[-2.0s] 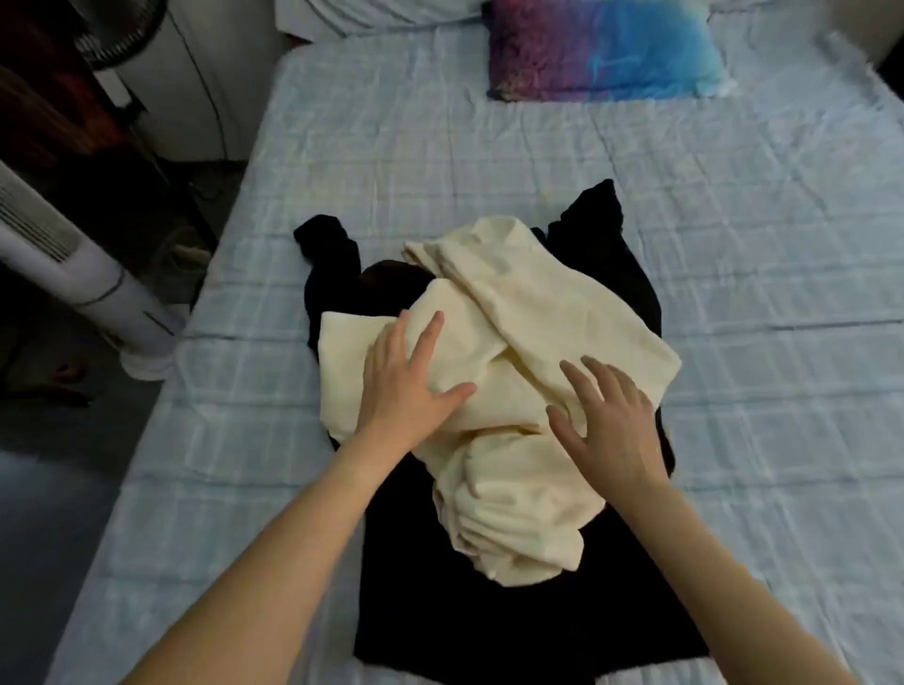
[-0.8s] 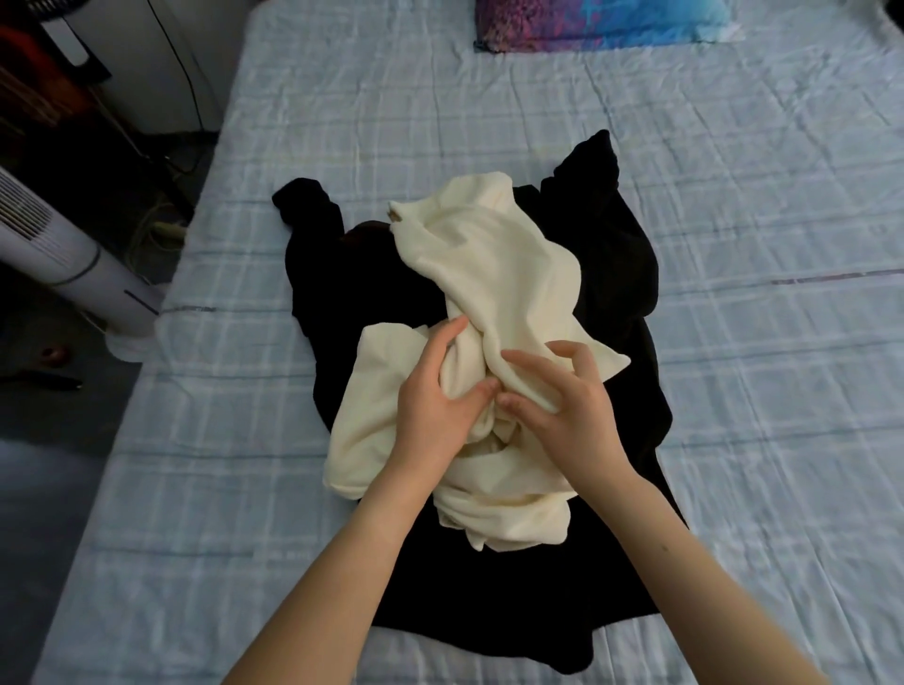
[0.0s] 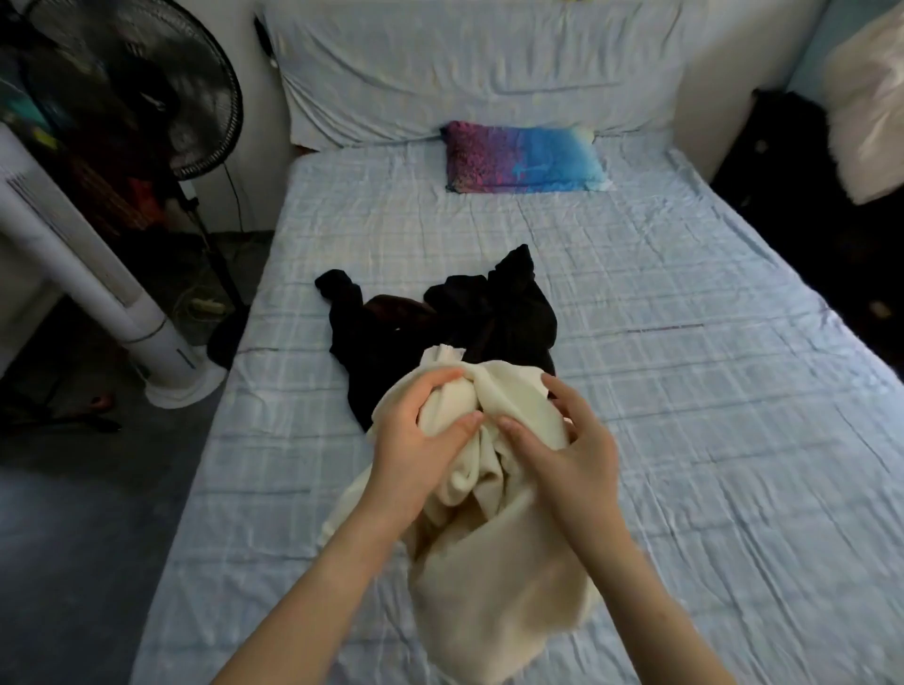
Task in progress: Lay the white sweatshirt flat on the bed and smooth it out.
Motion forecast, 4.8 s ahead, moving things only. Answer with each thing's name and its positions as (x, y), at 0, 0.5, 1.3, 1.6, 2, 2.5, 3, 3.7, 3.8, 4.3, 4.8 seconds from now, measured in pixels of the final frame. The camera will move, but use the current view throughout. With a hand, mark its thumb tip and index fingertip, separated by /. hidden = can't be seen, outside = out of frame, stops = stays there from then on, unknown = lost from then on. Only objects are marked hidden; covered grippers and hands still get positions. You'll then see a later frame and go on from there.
white hooded sweatshirt: (483, 494) outside outside outside outside (833, 471) (838, 473) (801, 371) (775, 368) (742, 423) (767, 421)
left hand: (478, 415)/(467, 376) (554, 570)/(548, 515) outside outside outside (846, 477)/(834, 453) (758, 465)/(710, 464) (741, 277)/(735, 258) (728, 273)/(718, 254) (729, 404)/(708, 391) (759, 425)/(741, 408)
right hand: (501, 425)/(530, 382) (580, 597)/(618, 565) outside outside outside (885, 480)/(880, 469) (788, 448)/(753, 414) (754, 270)/(751, 256) (742, 266)/(738, 248) (742, 396)/(724, 375) (794, 412)/(774, 395)

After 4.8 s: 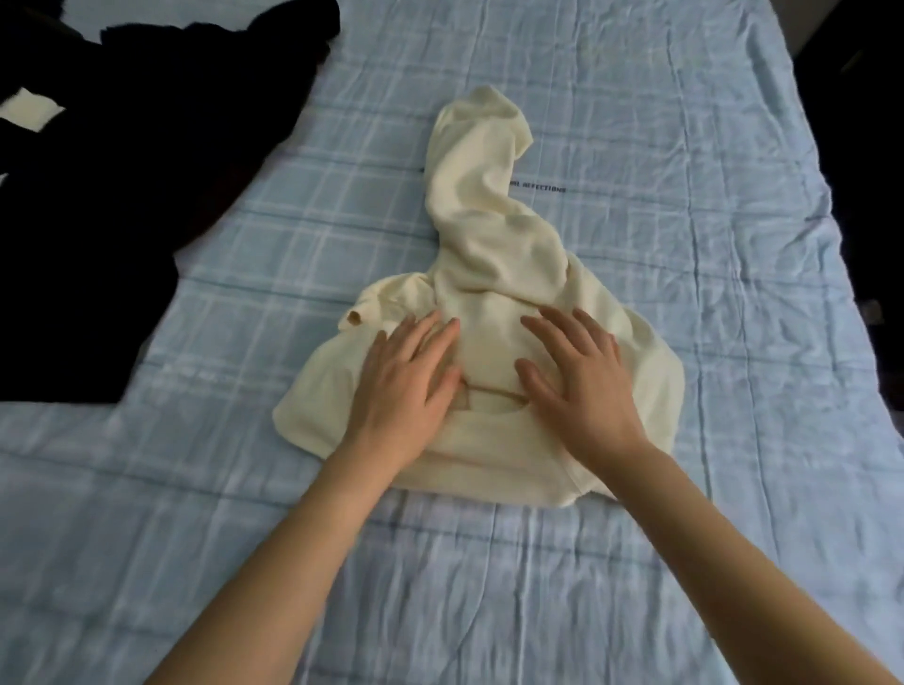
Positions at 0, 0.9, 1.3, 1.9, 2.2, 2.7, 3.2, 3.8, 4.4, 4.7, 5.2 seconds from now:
white hooded sweatshirt: (487, 360) (470, 414) (470, 418) (513, 433) (500, 430) (533, 438) (507, 453) (504, 450) (529, 395) (529, 417) (519, 426)
left hand: (453, 360)/(451, 322) (394, 554)/(399, 480) (508, 406)/(516, 350) (558, 416)/(564, 363) (580, 460)/(602, 406) (729, 680)/(726, 606) outside/(683, 658) (469, 369)/(448, 318) (570, 268)/(584, 221) (535, 343)/(505, 301) (502, 389)/(499, 345)
right hand: (521, 353)/(525, 315) (531, 577)/(534, 514) (573, 395)/(582, 345) (662, 503)/(708, 453) (722, 479)/(697, 428) (838, 680)/(859, 608) (759, 650)/(758, 580) (556, 364)/(586, 296) (686, 257)/(673, 237) (596, 333)/(610, 287) (727, 353)/(705, 310)

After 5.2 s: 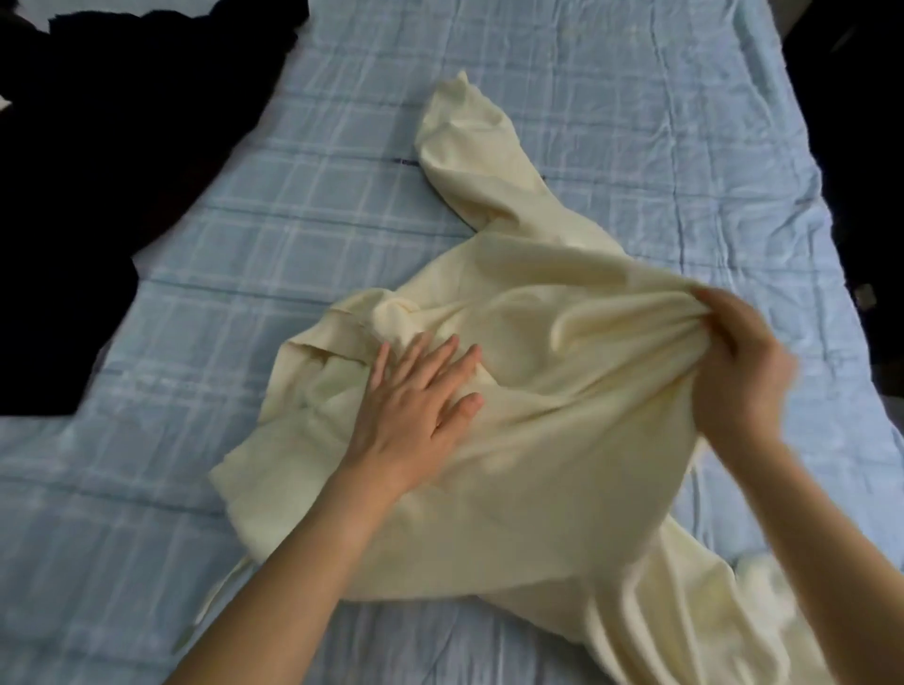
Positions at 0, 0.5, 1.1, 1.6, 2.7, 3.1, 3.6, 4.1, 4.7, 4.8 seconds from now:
white hooded sweatshirt: (494, 431) (500, 425) (505, 424) (476, 448) outside (763, 327) (710, 318) (731, 274) (678, 301) (668, 302)
left hand: (473, 394)/(472, 345) (458, 424)/(460, 404) (363, 474)/(353, 415) (323, 464)/(321, 447) outside (774, 191)/(748, 142) (600, 295)/(578, 263) (665, 147)/(629, 105) (498, 357)/(493, 339) (489, 356)/(488, 342)
right hand: (711, 349)/(687, 303) (534, 426)/(525, 387) (462, 540)/(505, 467) (484, 591)/(479, 566) outside outside (719, 368)/(698, 318) (831, 157)/(894, 81) (584, 407)/(636, 380) (586, 419)/(636, 387)

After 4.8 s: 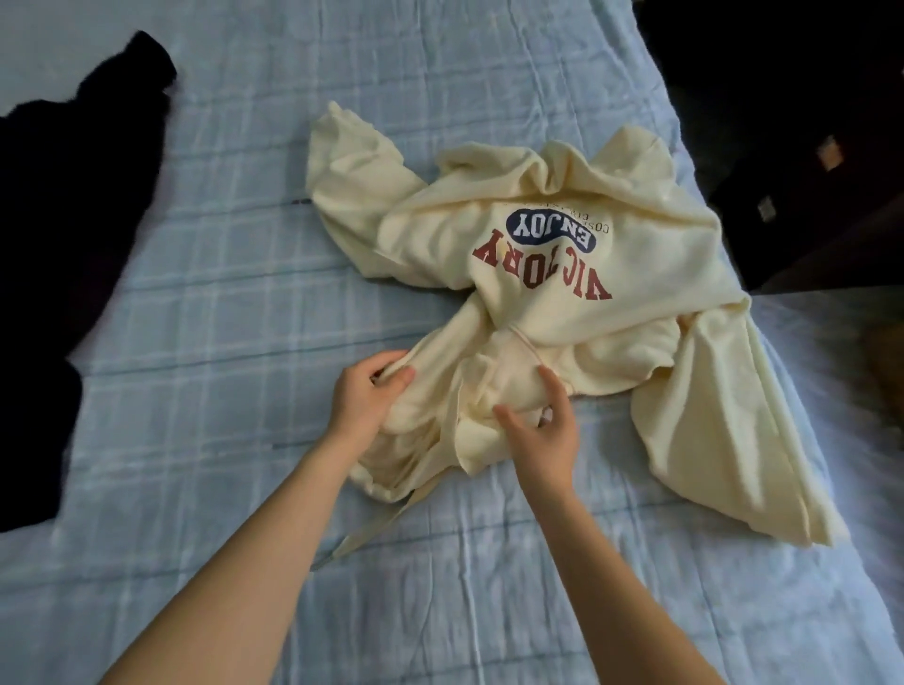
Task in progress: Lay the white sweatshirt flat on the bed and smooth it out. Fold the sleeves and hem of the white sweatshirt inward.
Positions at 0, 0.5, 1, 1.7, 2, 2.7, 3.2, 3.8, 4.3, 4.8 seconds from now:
white hooded sweatshirt: (544, 290) (471, 440) (460, 469) (442, 514) (445, 509) (510, 523) (624, 549) (537, 550) (444, 514) (446, 494)
left hand: (409, 371)/(407, 357) (285, 631)/(286, 640) (344, 520)/(342, 484) (463, 601)/(475, 538) (455, 588)/(463, 526) (641, 546)/(672, 520) (769, 669)/(746, 596) (722, 526)/(717, 461) (357, 459)/(339, 407) (405, 486)/(422, 446)
right hand: (496, 406)/(534, 367) outside/(508, 653) (509, 620)/(570, 576) (485, 609)/(511, 557) (492, 615)/(513, 563) (811, 580)/(867, 535) outside (727, 603)/(800, 528) (543, 524)/(564, 469) (476, 519)/(487, 468)

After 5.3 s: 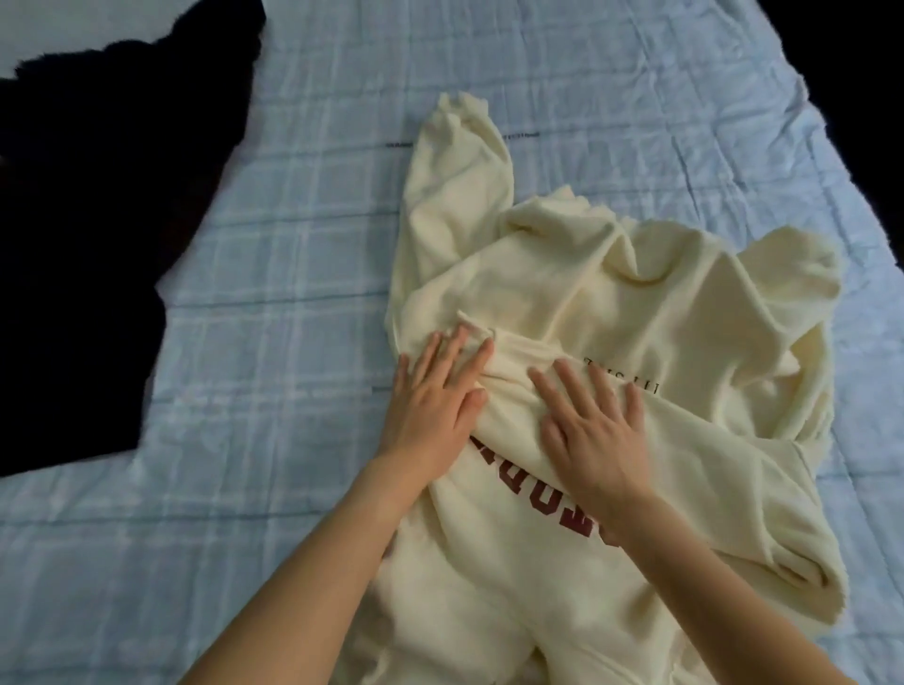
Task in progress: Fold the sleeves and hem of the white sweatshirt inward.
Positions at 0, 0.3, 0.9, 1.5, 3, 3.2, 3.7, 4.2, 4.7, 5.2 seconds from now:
white hooded sweatshirt: (593, 445) (586, 405) (543, 339) (434, 346) (254, 365) (221, 339) (386, 362) (369, 372) (387, 365) (427, 384)
left hand: (481, 382)/(489, 333) (406, 285)/(403, 251) (413, 213)/(409, 165) (198, 388)/(158, 349) outside outside (145, 366)/(135, 325) (120, 357)/(70, 332) (121, 348)/(88, 312) (289, 342)/(271, 253)
right hand: (545, 410)/(540, 358) (506, 303)/(501, 255) (418, 239)/(435, 183) (278, 356)/(246, 315) (184, 345)/(151, 340) (183, 275)/(163, 273) (229, 372)/(228, 334) (241, 372)/(225, 333) (298, 381)/(300, 345) (286, 316)/(287, 224)

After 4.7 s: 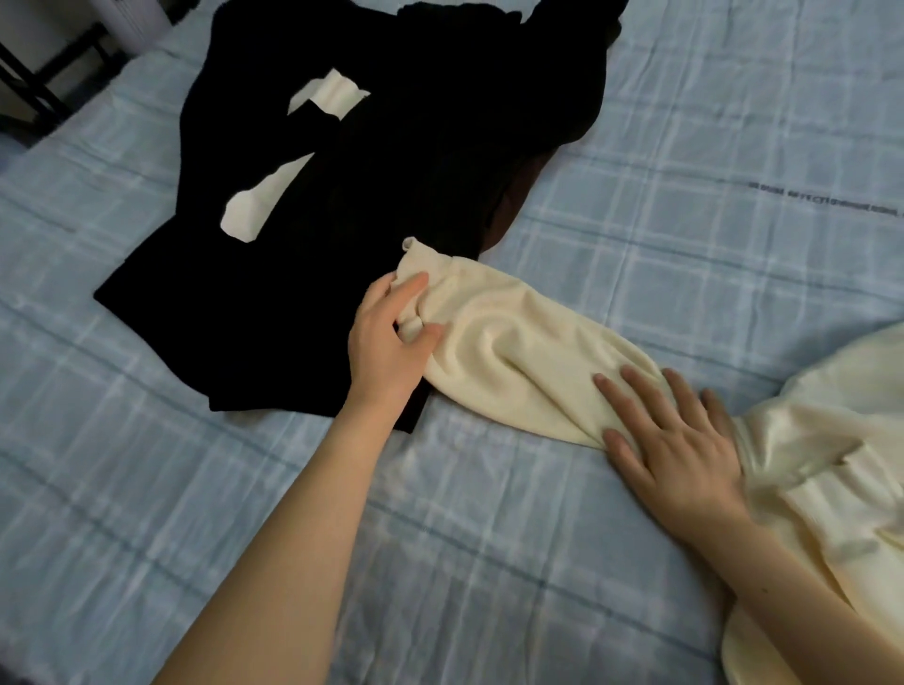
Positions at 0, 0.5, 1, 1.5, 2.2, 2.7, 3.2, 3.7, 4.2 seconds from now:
white hooded sweatshirt: (791, 487) outside outside outside outside outside outside outside outside
left hand: (438, 326)/(425, 279) (839, 467)/(849, 334) outside outside outside outside outside outside outside
right hand: (607, 434)/(602, 387) (836, 426)/outside outside outside outside outside outside outside outside

